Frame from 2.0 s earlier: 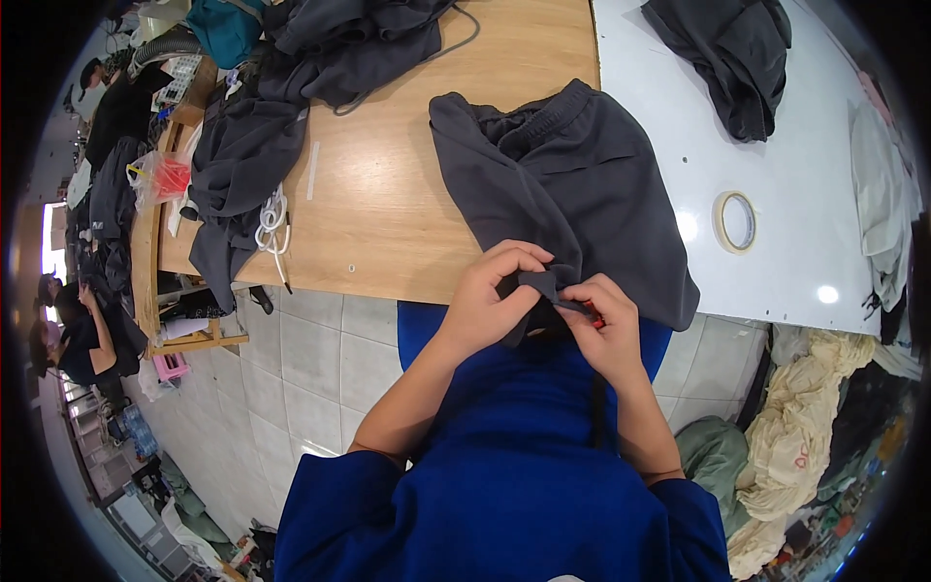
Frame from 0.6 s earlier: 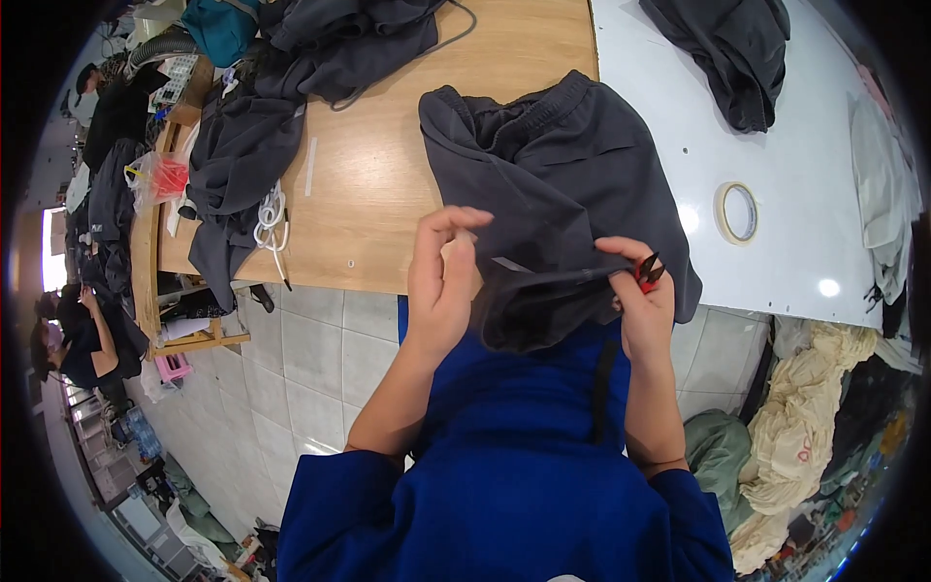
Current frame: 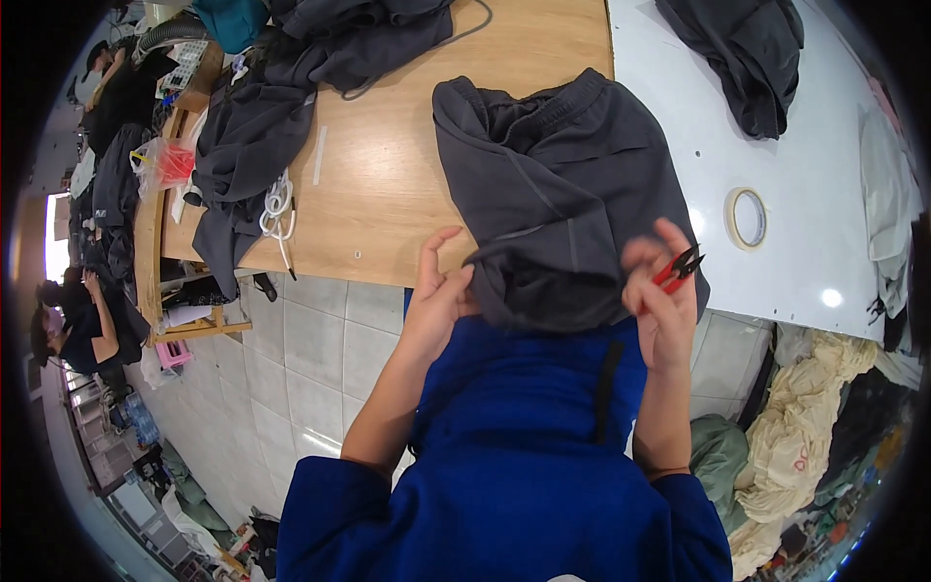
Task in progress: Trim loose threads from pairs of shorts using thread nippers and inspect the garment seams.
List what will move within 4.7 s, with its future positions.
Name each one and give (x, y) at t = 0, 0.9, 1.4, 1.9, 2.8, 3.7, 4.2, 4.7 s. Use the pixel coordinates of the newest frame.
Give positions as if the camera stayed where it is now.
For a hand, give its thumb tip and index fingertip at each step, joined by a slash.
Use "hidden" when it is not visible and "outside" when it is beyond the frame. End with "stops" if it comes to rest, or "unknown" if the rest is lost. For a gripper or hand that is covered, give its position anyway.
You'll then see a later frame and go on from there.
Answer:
dark gray shorts: (560, 189) (571, 181) stops
red thread nippers: (675, 271) (659, 277) (601, 301) (595, 292) (589, 287) (687, 273) (602, 298) (609, 298)
left hand: (473, 268)/(466, 234) (538, 263)/(541, 256) (544, 263)/(546, 245) (552, 265)/(544, 234) (555, 269)/(553, 245) (539, 262)/(553, 233) (551, 285)/(561, 250) (550, 287)/(562, 258)
right hand: (643, 283)/(656, 233) (627, 278)/(649, 236) (587, 302)/(597, 276) (588, 296)/(596, 275) (591, 295)/(599, 278) (679, 267)/(684, 240) (589, 299)/(600, 272) (591, 302)/(601, 271)

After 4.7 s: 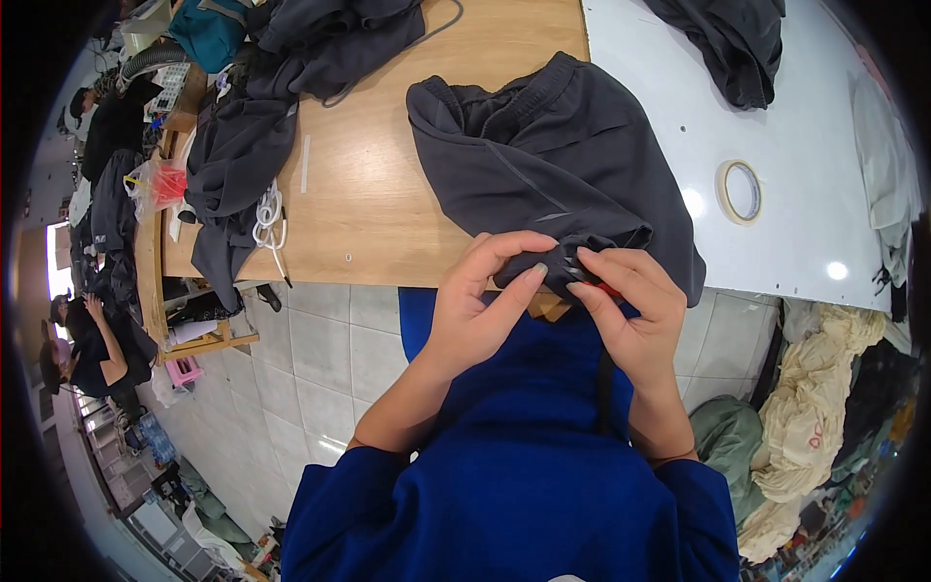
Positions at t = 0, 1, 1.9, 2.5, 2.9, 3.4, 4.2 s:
red thread nippers: (596, 282) (604, 298) (584, 278) (589, 281) (581, 282) (587, 283) (594, 309)
left hand: (534, 275)/(545, 244) (497, 279)/(513, 285) (512, 273)/(433, 191) (516, 274)/(420, 190) (524, 284)/(425, 208) (524, 284)/(425, 221) (528, 288)/(438, 247)
right hand: (579, 288)/(586, 255) (549, 303)/(555, 251) (576, 285)/(582, 254) (585, 287)/(589, 254) (583, 288)/(587, 262) (589, 289)/(597, 259) (591, 316)/(595, 283)

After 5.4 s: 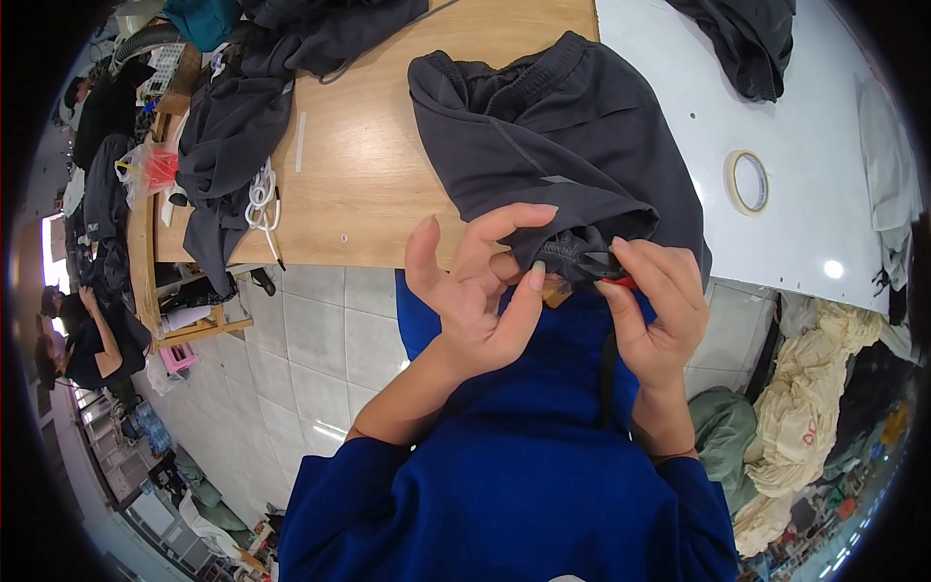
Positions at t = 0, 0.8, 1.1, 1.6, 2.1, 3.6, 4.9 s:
red thread nippers: (615, 278) (596, 278) (630, 294) (568, 385) (608, 299) (619, 264) (631, 281)
left hand: (534, 273)/(424, 210) (541, 273)/(457, 246) (534, 275)/(434, 212) (513, 249)/(426, 163) (531, 255)/(441, 162) (548, 251)/(539, 217) (500, 223)/(512, 203)
right hand: (602, 285)/(618, 244) (600, 285)/(602, 256) (573, 301)/(617, 229) (541, 371)/(545, 349) (561, 283)/(581, 257) (605, 274)/(619, 244) (582, 267)/(580, 253)

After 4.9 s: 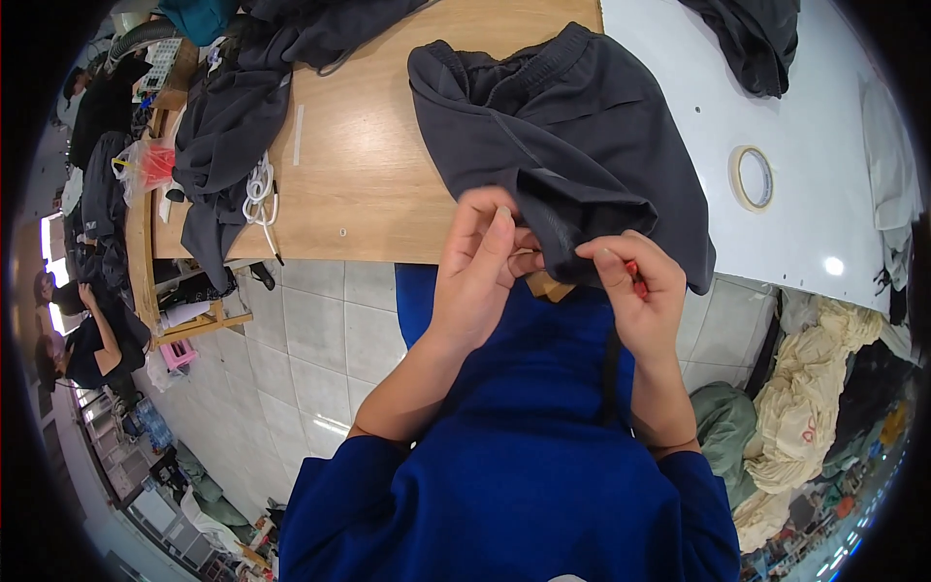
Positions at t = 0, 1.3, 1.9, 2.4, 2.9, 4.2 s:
dark gray shorts: (560, 150) (555, 134) (532, 141) (527, 145) (527, 153) (530, 144)
red thread nippers: (636, 276) (742, 270) (687, 251) (608, 261) (664, 239) (684, 266)
left hand: (503, 217)/(515, 196) (308, 168)/(315, 151) (577, 260)/(577, 229) (495, 199)/(530, 179) (459, 186)/(499, 171) (529, 241)/(515, 197)
right hand: (586, 262)/(584, 248) (727, 230)/(704, 217) (692, 214)/(654, 168) (576, 242)/(586, 203) (673, 205)/(661, 206) (683, 244)/(674, 207)

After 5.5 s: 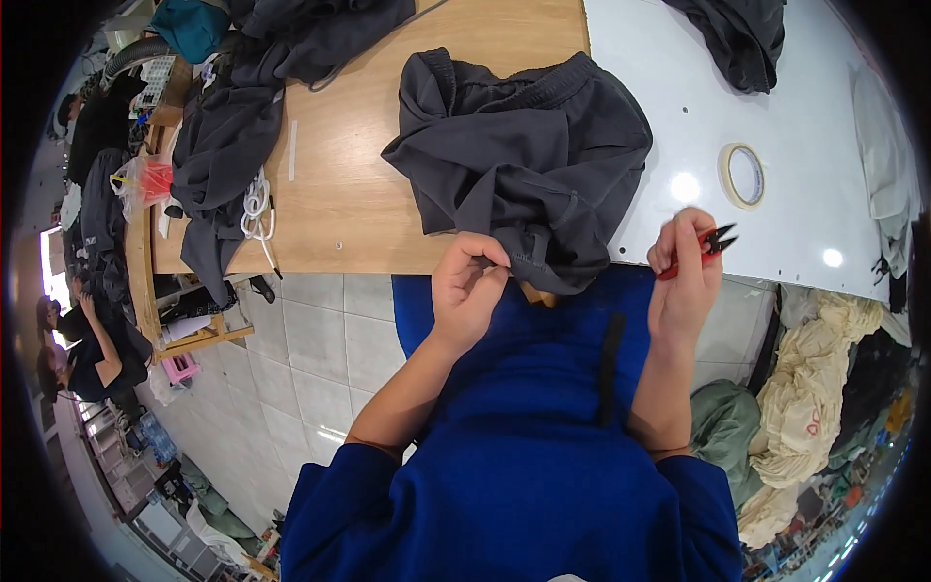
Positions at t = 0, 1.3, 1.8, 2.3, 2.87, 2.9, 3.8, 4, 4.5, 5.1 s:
dark gray shorts: (519, 163) (506, 163) (502, 143) outside stops
red thread nippers: (695, 252) (706, 224) (653, 169) (660, 168) (634, 188) (632, 189) (579, 227) (622, 229) (658, 224) (613, 244)
dark gray shorts: (736, 33) (736, 33) (736, 33) (736, 33) outside outside (539, 95) (546, 108) (545, 117) (539, 107)
left hand: (499, 272)/(496, 259) (428, 219)/(384, 176) (502, 200)/(480, 143) outside (485, 103)/(463, 72) (487, 102)/(464, 72) (506, 134)/(512, 125) (499, 129)/(525, 136) (507, 181)/(501, 164) (504, 169)/(511, 147)
right hand: (670, 224)/(676, 206) (674, 220)/(665, 201) (648, 160)/(657, 140) (654, 161)/(659, 151) (711, 77)/(717, 68) (703, 74)/(708, 65) (567, 225)/(564, 192) (588, 255)/(613, 194) (649, 235)/(657, 196) (600, 249)/(604, 209)

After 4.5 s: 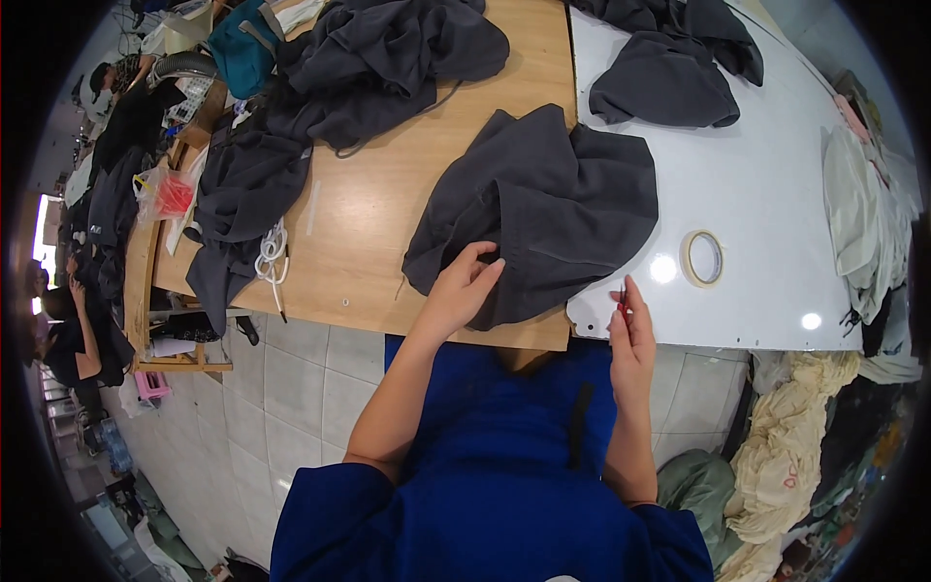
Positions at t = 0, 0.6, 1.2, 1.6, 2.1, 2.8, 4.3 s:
red thread nippers: (624, 306) (583, 322) (563, 315) (602, 299) (577, 301) (568, 302) (558, 308)
dark gray shorts: (535, 211) (531, 205) (534, 215) (526, 222) (514, 251) (514, 252) (518, 261)
left hand: (498, 265)/(494, 249) (497, 256)/(504, 236) (504, 265)/(512, 241) (465, 264)/(501, 250) (432, 268)/(470, 250) (503, 278)/(506, 260) (504, 282)/(519, 273)
right hand: (616, 315)/(625, 282) (573, 326)/(578, 293) (558, 316)/(557, 292) (584, 302)/(604, 269) (551, 302)/(555, 270) (551, 303)/(557, 266) (553, 312)/(557, 286)

